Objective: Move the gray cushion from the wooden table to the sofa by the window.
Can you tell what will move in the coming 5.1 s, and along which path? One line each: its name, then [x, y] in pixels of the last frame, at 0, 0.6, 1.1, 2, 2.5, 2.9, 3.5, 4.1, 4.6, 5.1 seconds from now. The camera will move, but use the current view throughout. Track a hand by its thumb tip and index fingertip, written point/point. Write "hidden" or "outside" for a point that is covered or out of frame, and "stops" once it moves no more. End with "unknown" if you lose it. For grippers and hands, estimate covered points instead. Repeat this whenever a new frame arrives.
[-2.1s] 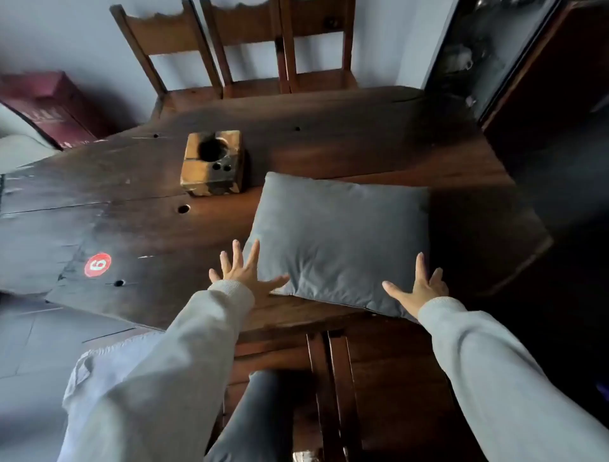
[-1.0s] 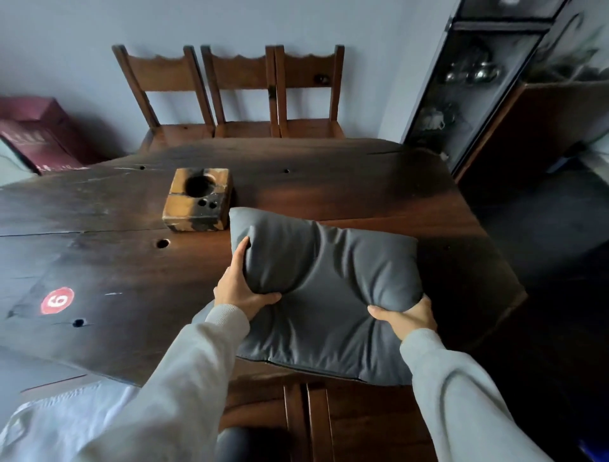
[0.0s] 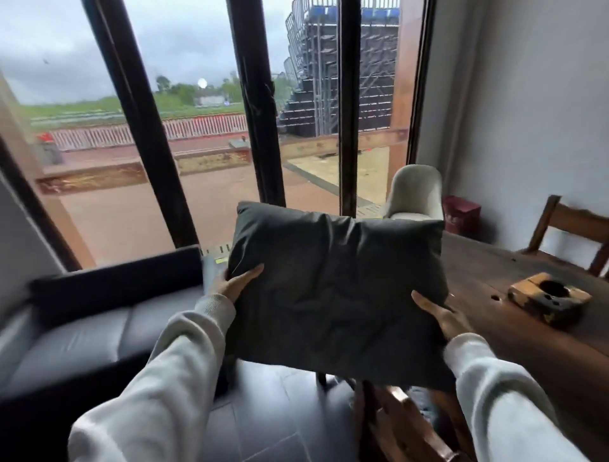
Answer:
large gray cushion: [338, 295] [31, 327] outside outside outside [33, 248] [75, 274] [79, 283] [71, 272] [27, 262]
left hand: [263, 267]/[249, 264] outside outside outside outside outside [35, 270]/[26, 280] [40, 282]/[30, 287] [44, 273]/[31, 274] [29, 250]/[30, 245]
right hand: [409, 297]/[413, 301] [149, 288]/[158, 284] [43, 284]/[60, 274] [36, 213]/[56, 220] [34, 211]/[58, 208] [71, 236]/[85, 230] [102, 269]/[113, 264] [105, 274]/[119, 271] [93, 266]/[114, 253] [47, 245]/[71, 238]

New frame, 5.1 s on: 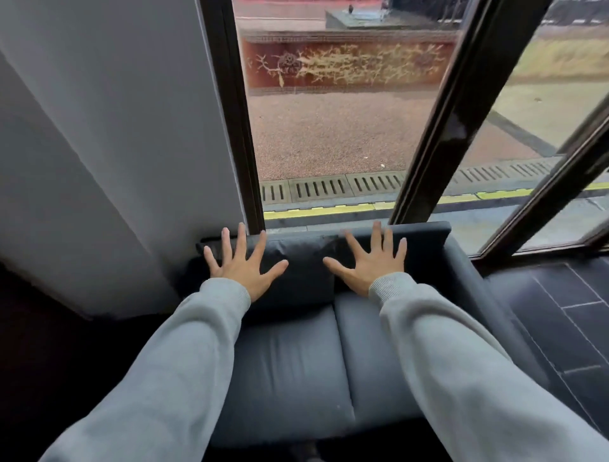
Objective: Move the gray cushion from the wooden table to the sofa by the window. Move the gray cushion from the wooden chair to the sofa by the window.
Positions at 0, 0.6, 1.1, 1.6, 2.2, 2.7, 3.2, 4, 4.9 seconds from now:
left hand: [286, 260]/[264, 230] outside unknown
right hand: [328, 257]/[347, 227] outside unknown

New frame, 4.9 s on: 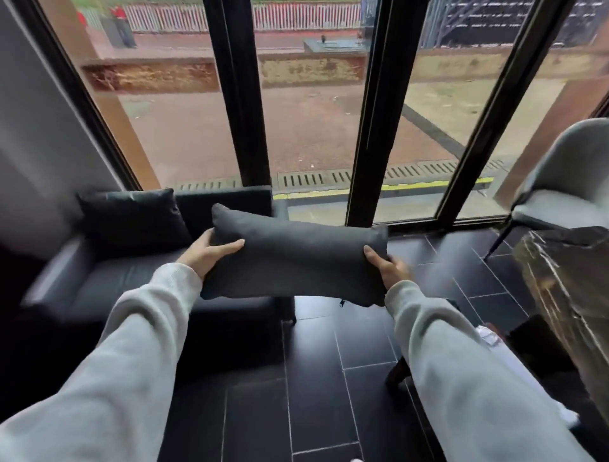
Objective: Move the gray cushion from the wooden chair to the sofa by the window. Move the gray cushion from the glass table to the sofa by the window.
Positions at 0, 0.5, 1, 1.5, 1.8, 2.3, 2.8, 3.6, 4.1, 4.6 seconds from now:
small narrow gray cushion: [295, 259] [233, 221] [133, 224] [46, 217] [40, 221] [65, 247] [72, 251] [46, 236] [46, 236] hidden
left hand: [246, 243]/[237, 235] [183, 220]/[172, 225] [91, 246]/[74, 253] [13, 248]/outside [16, 252]/[8, 260] [61, 279]/[56, 281] [70, 285]/[73, 291] [29, 283]/[4, 305] outside outside
right hand: [363, 248]/[367, 260] [280, 198]/[288, 207] [177, 200]/[184, 201] [101, 205]/[110, 200] [86, 208]/[89, 199] [99, 240]/[94, 237] [103, 248]/[101, 243] [55, 263]/[65, 259] outside outside

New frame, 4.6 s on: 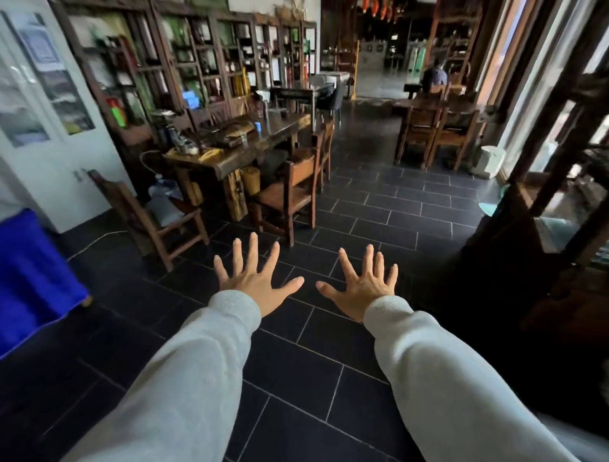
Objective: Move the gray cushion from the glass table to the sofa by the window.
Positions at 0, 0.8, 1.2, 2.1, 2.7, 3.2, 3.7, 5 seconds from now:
left hand: [300, 277]/[275, 242] [213, 207]/[180, 198] [139, 195]/[105, 190] outside outside outside outside outside
right hand: [318, 281]/[342, 247] [213, 208]/[224, 189] [148, 194]/[160, 181] [22, 169]/[33, 160] outside outside outside outside

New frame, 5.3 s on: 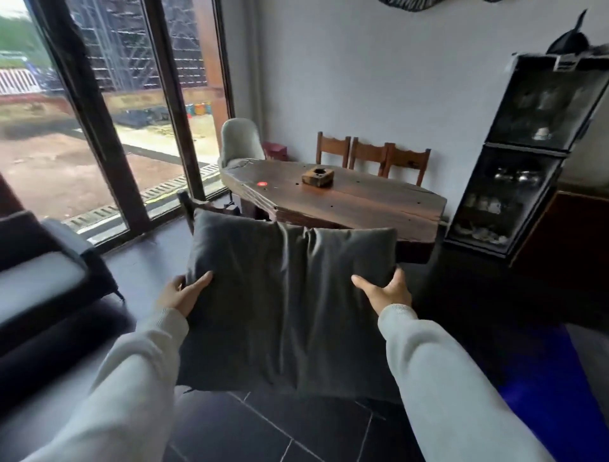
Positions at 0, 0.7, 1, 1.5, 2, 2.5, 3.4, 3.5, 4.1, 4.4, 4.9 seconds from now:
large gray cushion: [290, 307] [177, 245] [127, 244] [19, 224] outside outside outside outside outside stops
left hand: [211, 273]/[201, 280] [100, 237]/[92, 247] [46, 245]/[35, 258] outside outside outside outside outside outside outside outside
right hand: [352, 277]/[392, 267] [213, 202]/[237, 193] [157, 197]/[179, 188] [58, 178]/[81, 174] [14, 171]/[37, 173] outside/[6, 173] [6, 210]/[21, 212] [8, 210]/[26, 211] [17, 215]/[38, 216] outside/[5, 214] outside

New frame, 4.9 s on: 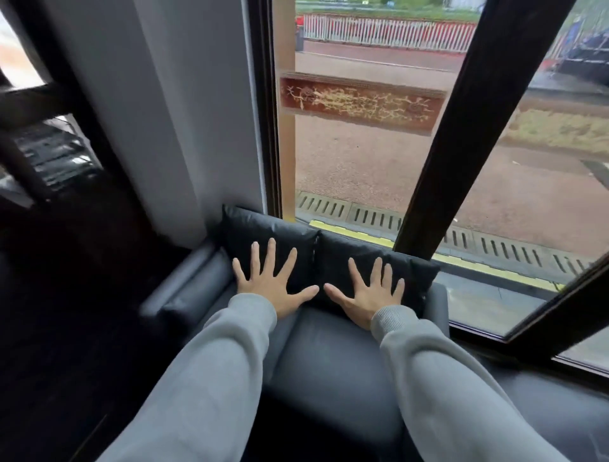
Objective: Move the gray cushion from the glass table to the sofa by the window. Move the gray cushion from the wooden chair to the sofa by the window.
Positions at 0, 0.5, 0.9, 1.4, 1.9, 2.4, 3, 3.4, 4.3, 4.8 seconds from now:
left hand: [315, 287]/[293, 248] outside unknown
right hand: [327, 283]/[351, 258] outside/[41, 326] unknown

